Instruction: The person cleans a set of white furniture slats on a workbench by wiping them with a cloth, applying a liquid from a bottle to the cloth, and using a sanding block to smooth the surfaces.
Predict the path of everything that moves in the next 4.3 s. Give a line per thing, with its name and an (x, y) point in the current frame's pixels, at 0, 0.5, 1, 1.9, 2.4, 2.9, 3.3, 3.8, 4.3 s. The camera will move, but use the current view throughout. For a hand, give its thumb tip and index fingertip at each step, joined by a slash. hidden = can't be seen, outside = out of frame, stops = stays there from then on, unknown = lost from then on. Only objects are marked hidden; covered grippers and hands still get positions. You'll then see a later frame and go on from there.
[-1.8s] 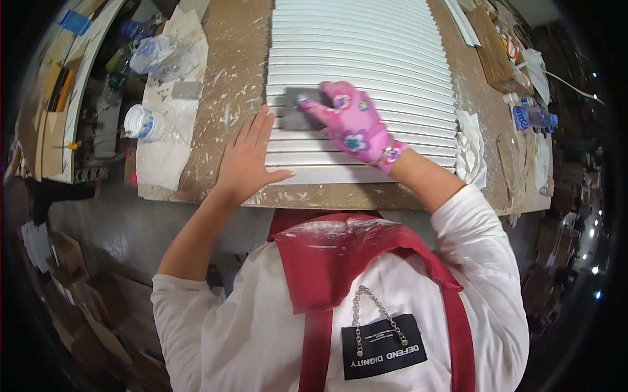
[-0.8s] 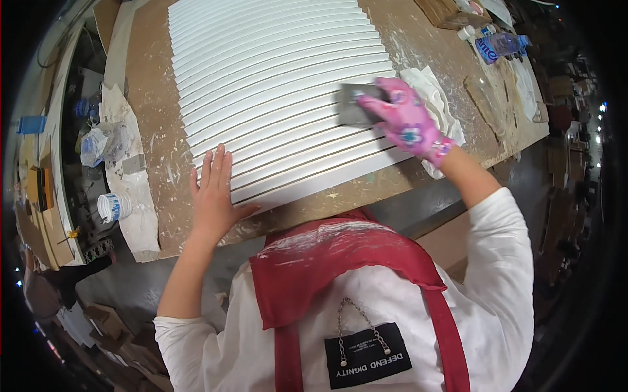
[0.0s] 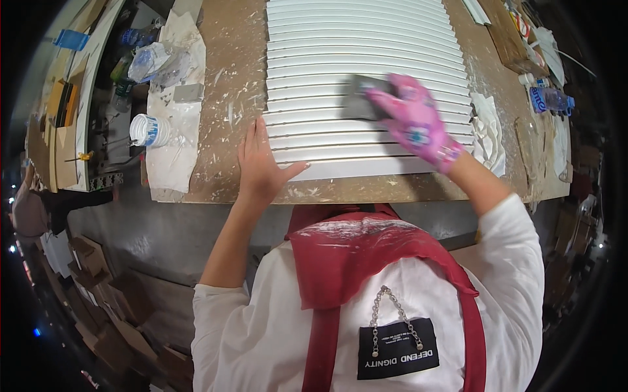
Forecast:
gray sanding block: (367, 97) (270, 98) (292, 105) (410, 93) (503, 116) (500, 83) (478, 79) (481, 57) (425, 32)
left hand: (303, 164)/(260, 118) (306, 163)/(263, 121) (307, 161)/(261, 120) (314, 169)/(289, 111) (313, 167)/(297, 109) (295, 131)/(266, 91) (279, 105)/(260, 84) (297, 48)/(295, 26) (297, 49)/(294, 25)
right hand: (387, 118)/(365, 91) (307, 110)/(278, 84) (317, 117)/(285, 93) (426, 123)/(423, 90) (496, 135)/(505, 111) (497, 99)/(501, 86) (475, 92)/(485, 82) (467, 64)/(472, 47) (430, 65)/(432, 43)

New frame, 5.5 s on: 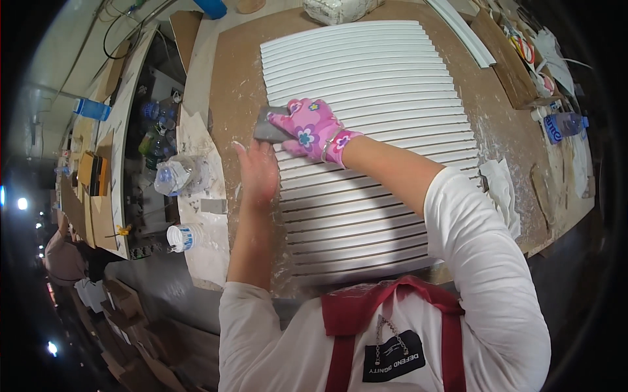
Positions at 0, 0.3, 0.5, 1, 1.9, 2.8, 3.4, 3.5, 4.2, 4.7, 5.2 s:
gray sanding block: (273, 124) (403, 78) (293, 94) (392, 78) (494, 107) stops
white cloth: (500, 196) (500, 196) (500, 196) (500, 196) (499, 203) (551, 230) (565, 267) (565, 271) (556, 222) (546, 226) (543, 223)
left hand: (235, 139)/(263, 125) (244, 108)/(266, 103) (242, 110)/(263, 103) (293, 96)/(282, 77) (295, 95)/(284, 74) (516, 202)/(515, 202) (536, 194)/(554, 184) (530, 191)/(550, 181) (544, 183)/(561, 188) (549, 169)/(559, 177) (548, 171)/(556, 177)
right hand: (299, 144)/(289, 115) (409, 98)/(400, 70) (315, 114)/(302, 90) (410, 103)/(403, 78) (491, 217)/(506, 194) (554, 221)/(542, 205) (554, 274)/(554, 260) (558, 270)/(558, 258) (549, 218)/(546, 203) (542, 219)/(538, 204) (540, 217)/(536, 202)

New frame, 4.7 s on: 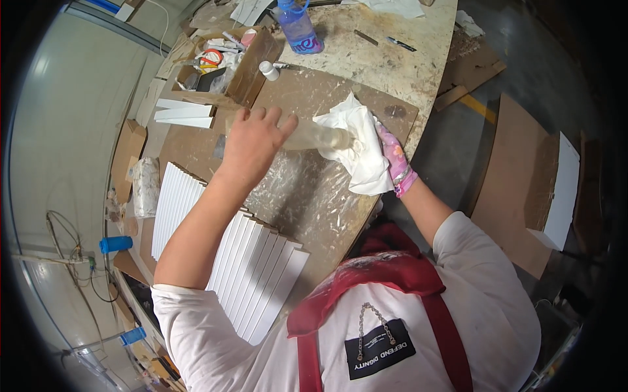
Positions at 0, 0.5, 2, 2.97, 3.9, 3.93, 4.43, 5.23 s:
white cloth: (359, 145) (349, 151) (325, 250) (250, 251) (239, 322) (240, 324) (235, 335) (218, 314)
clear yellowish bottle: (297, 134) (290, 141) (242, 128) stops
left hand: (268, 137)/(287, 116) (263, 146)/(283, 125) (225, 279)/(199, 261) (276, 331)/(242, 315) (276, 337)/(253, 330) (276, 338)/(257, 329) (270, 336)/(252, 330) (268, 336)/(236, 330)
right hand: (375, 124)/(355, 122) (370, 126)/(349, 126) (378, 186)/(352, 179) (295, 229)/(284, 219) (270, 328)/(254, 324) (265, 336)/(249, 335) (265, 337)/(252, 338) (246, 305)/(235, 303)

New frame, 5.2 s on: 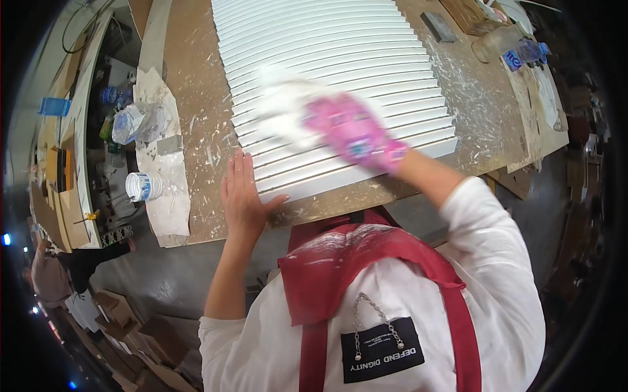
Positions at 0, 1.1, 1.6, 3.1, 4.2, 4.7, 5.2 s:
white cloth: (294, 110) (376, 42) (292, 81) (230, 73) (238, 31) (297, 2) outside
left hand: (284, 197)/(247, 158) (283, 103)/(268, 75) (366, 93)/(345, 60) (208, 60)/(204, 54) (257, 35)/(247, 23) (313, 15)/outside outside
right hand: (325, 137)/(306, 120) (405, 51)/(392, 45) (393, 69)/(394, 44) (387, 52)/(390, 30) (370, 25)/(372, 7) (372, 25)/(373, 5) (377, 25)/(375, 4)

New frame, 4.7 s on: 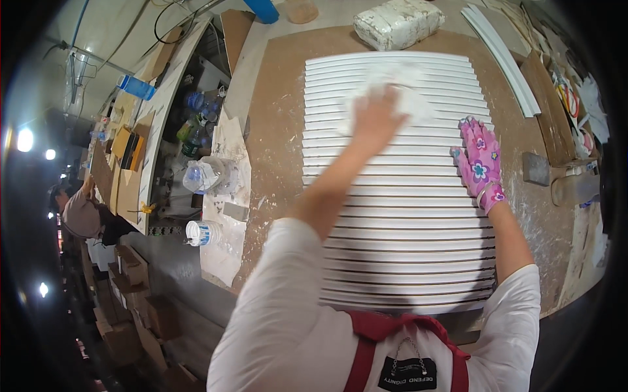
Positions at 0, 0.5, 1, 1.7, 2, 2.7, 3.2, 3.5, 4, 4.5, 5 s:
white cloth: (391, 96) (399, 77) (410, 54) (390, 92) (366, 55) (459, 50) (502, 86) (461, 102) (520, 126) (494, 179) (545, 215)
left hand: (404, 118)/(392, 92) (417, 97)/(402, 74) (417, 73)/(408, 59) (395, 85)/(389, 56) (334, 67)/(327, 51) (342, 68)/(332, 56) (343, 65)/(333, 48) unknown
right hand: (459, 150)/(466, 125) (464, 150)/(469, 123) (450, 90)/(453, 67) (391, 79)/(394, 61) (354, 89)/(352, 68) (456, 67)/(456, 61) (504, 107)/(503, 106) (460, 119)/(456, 109) (505, 147)/(501, 138) (476, 204)/(477, 191) (536, 236)/(549, 215)

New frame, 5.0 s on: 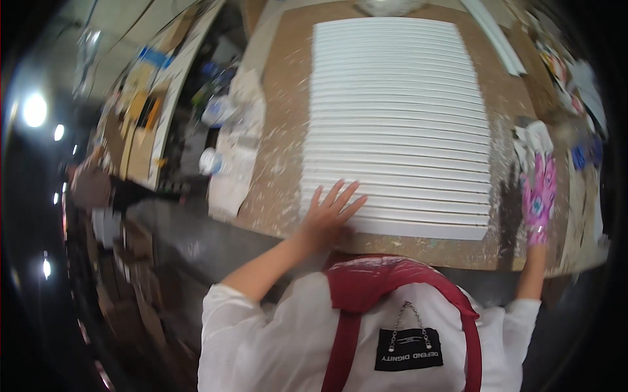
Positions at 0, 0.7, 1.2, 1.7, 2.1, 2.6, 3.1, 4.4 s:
white cloth: (533, 147) (526, 175) (526, 175) (526, 175) (526, 175) (526, 175) (526, 175) hidden
flat gray scraper: (249, 142) (249, 142) (253, 137) (252, 137) (235, 156) (223, 163) (221, 168) (214, 160)
thin putty spatula: hidden (204, 172) (221, 156) (218, 158) (216, 160) (214, 168) (208, 174) (207, 167)
left hand: (352, 234)/(364, 197) (208, 180)/(205, 171) (218, 163)/(217, 162) (223, 156)/(224, 158) (207, 158)/(208, 159) (204, 170)/(205, 175) (198, 179)/(200, 186) (209, 177)/(216, 182)
right hand: (530, 177)/(540, 154) (362, 176)/(352, 152) (273, 142)/(267, 124) (265, 138)/(267, 131) (249, 145)/(250, 149) (234, 146)/(231, 154) (237, 152)/(235, 166) (233, 144)/(227, 151)

